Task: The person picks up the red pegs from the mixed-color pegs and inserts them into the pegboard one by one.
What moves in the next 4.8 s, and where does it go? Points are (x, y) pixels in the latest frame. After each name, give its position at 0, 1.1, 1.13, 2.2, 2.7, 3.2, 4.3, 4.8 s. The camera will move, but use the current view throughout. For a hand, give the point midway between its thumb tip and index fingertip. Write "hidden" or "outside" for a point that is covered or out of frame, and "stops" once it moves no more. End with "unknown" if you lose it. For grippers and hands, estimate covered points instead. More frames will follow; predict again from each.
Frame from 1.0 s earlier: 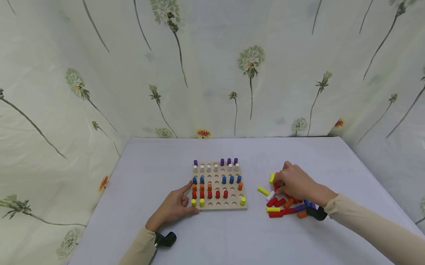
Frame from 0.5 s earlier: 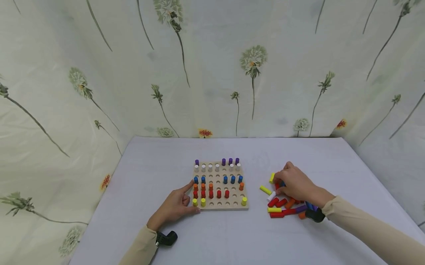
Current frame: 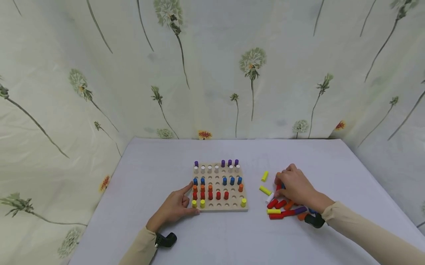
red peg: (278, 185) (267, 187) (266, 186) (241, 189) (236, 196) stops
right hand: (281, 189) (273, 182) (273, 181) (249, 183) (240, 190) stops

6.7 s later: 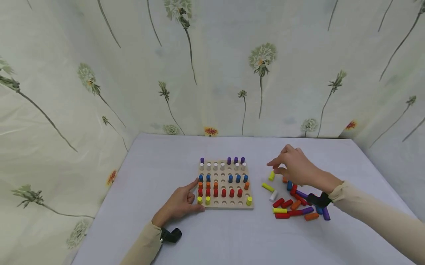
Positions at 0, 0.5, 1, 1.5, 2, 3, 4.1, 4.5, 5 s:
red peg: (292, 178) (292, 178) (292, 177) (293, 177) (297, 179) (274, 183) (250, 193) stops
right hand: (276, 169) (300, 172) (296, 178) (295, 178) (299, 173) (280, 179) (255, 188) stops

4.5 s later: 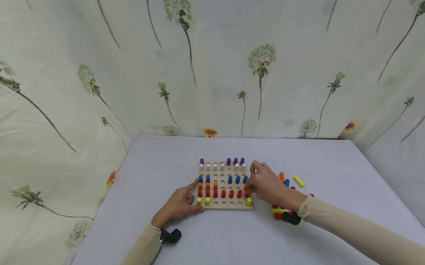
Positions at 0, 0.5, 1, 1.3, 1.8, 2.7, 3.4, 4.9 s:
red peg: (293, 188) (293, 188) (293, 188) (293, 188) (293, 188) (293, 188) (291, 190) (250, 173)
right hand: (252, 188) (254, 189) (257, 192) (255, 191) (250, 191) (293, 187) (294, 190) (257, 168)

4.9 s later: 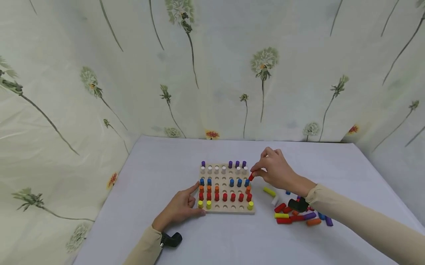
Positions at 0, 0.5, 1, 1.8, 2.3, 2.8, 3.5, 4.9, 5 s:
red peg: (252, 177) (229, 171) (215, 169) (203, 176) stops
red peg: (280, 208) (280, 208) (280, 208) (280, 208) (280, 208) (280, 208) (280, 208) (276, 205) (274, 202)
right hand: (259, 171) (236, 164) (221, 163) (209, 170) (207, 173) (208, 173) (252, 174) (281, 205) (279, 201)

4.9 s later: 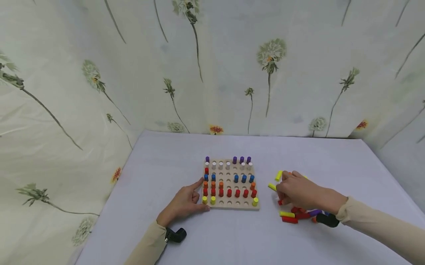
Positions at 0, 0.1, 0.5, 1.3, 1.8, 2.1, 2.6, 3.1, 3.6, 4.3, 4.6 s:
red peg: (282, 202) (280, 198) (269, 180) (240, 169) (221, 166) (215, 169) stops
right hand: (287, 202) (285, 197) (274, 183) (246, 165) (228, 161) (220, 164) (219, 166) (220, 169) (222, 167) (269, 199) (287, 216)

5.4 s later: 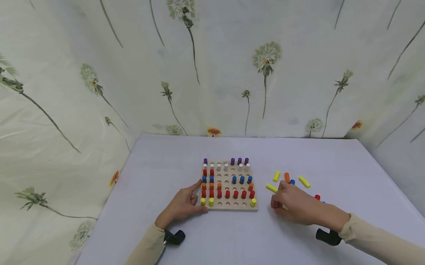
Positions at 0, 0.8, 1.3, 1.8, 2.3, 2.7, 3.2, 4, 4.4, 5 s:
red peg: (277, 207) (257, 183) (235, 169) (225, 170) (220, 173) stops
right hand: (278, 209) (262, 178) (240, 165) (231, 165) (226, 168) (224, 169) (224, 171) (265, 173) (292, 179) (308, 197)

